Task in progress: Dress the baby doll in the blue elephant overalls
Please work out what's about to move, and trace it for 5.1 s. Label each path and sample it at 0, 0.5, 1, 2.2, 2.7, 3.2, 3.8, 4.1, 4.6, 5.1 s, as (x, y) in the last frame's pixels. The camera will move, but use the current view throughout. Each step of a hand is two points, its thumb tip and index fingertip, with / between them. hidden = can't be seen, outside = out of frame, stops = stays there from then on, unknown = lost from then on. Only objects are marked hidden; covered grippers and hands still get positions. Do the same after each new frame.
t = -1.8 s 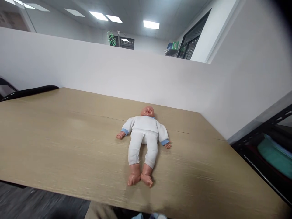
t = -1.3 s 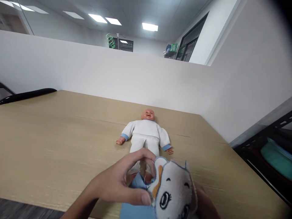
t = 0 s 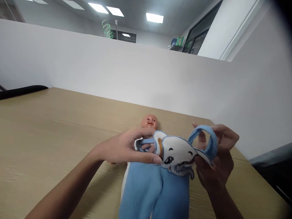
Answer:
blue elephant overalls: (159, 178) (154, 172) (152, 177) (155, 187) (153, 208) outside (145, 218) (145, 200) (146, 182) (137, 218)
left hand: (160, 164)/(161, 150) (158, 157)/(160, 151) (143, 175)/(149, 161) outside/(139, 203) outside outside outside/(136, 196) (132, 195)/(134, 179) (132, 180)/(130, 176) outside/(125, 204)
right hand: (195, 151)/(197, 154) (183, 157)/(184, 148) (174, 171)/(170, 161) (169, 189)/(153, 175) (173, 218)/(154, 194) outside outside/(150, 205) (150, 204)/(146, 190) (150, 177)/(154, 178) (145, 214)/(142, 212)

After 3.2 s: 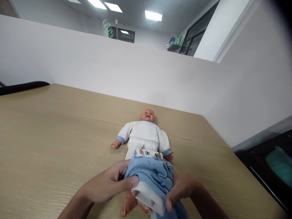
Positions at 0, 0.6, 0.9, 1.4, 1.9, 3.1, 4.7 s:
blue elephant overalls: (151, 178) (143, 181) (143, 171) (143, 158) (136, 181) (141, 166) (145, 166)
left hand: (139, 181)/(142, 184) (135, 184)/(136, 168) (133, 167)/(134, 158) (133, 156)/(131, 154) (125, 184)/(127, 174) (126, 158)/(131, 155) (150, 156)/(151, 150)
right hand: outside/(140, 178) (148, 189)/(147, 175) (147, 173)/(144, 165) (147, 155)/(150, 156) (143, 178)/(141, 177) (141, 171)/(137, 167) (157, 177)/(153, 171)

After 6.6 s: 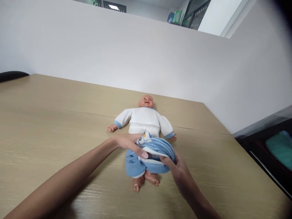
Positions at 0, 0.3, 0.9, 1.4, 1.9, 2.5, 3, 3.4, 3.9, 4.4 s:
blue elephant overalls: (149, 156) (149, 170) (150, 175) (152, 173) (151, 163) (146, 163) (145, 158) (141, 159) (143, 148) (144, 151)
left hand: (148, 164)/(149, 157) (148, 167)/(155, 156) (146, 173)/(153, 154) (148, 170)/(159, 154) (150, 169)/(152, 161) (134, 156)/(135, 149) (132, 145)/(131, 144) (128, 135)/(129, 140) (134, 121)/(135, 122) (130, 126)/(131, 129)
right hand: (160, 154)/(157, 149) (148, 180)/(150, 175) (161, 185)/(160, 175) (160, 184)/(166, 171) (166, 174)/(165, 164) (164, 169)/(163, 160) (165, 144)/(159, 144) (163, 140)/(162, 144) (160, 127)/(161, 131) (162, 134)/(157, 130)

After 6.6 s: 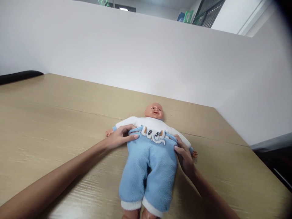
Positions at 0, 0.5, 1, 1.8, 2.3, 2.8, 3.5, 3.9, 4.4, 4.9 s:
blue elephant overalls: (149, 163) (149, 159) (148, 156) (148, 158) (150, 156) (148, 159) (147, 158) (147, 157) (145, 153) (144, 157)
left hand: (139, 136)/(137, 136) (138, 133)/(137, 135) (135, 130)/(139, 127) (133, 143)/(138, 135) (136, 134)/(134, 137) (131, 132)/(136, 130) (133, 124)/(134, 125) (131, 125)/(132, 125) (130, 127)/(130, 127) (121, 127)/(124, 125)

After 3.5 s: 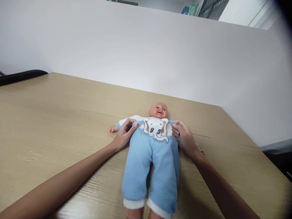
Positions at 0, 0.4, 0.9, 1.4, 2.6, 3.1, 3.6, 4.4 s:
left hand: (138, 124)/(138, 125) (135, 125)/(136, 125) (135, 127)/(135, 127) (126, 127)/(128, 125) (134, 119)/(134, 123) unknown
right hand: (173, 125)/(174, 129) (137, 121)/(135, 119) (136, 116)/(134, 113) (145, 121)/(136, 116) (148, 121)/(153, 123) (153, 119)/(156, 121) (155, 119)/(158, 121) (181, 142)/(182, 139)

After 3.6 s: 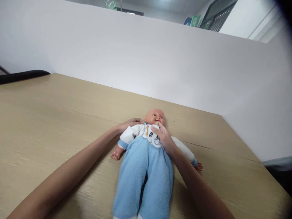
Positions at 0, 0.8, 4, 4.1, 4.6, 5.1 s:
baby doll in white outfit: (150, 143) (151, 145) (149, 149) stops
blue elephant overalls: (147, 167) (148, 169) (143, 171) stops
left hand: (146, 122)/(146, 123) (118, 140)/(122, 130) (164, 133)/(168, 131) (164, 134)/(168, 132) (166, 134)/(168, 133) (168, 135)/(168, 132)
right hand: (151, 126)/(155, 129) (178, 153)/(179, 149) unknown

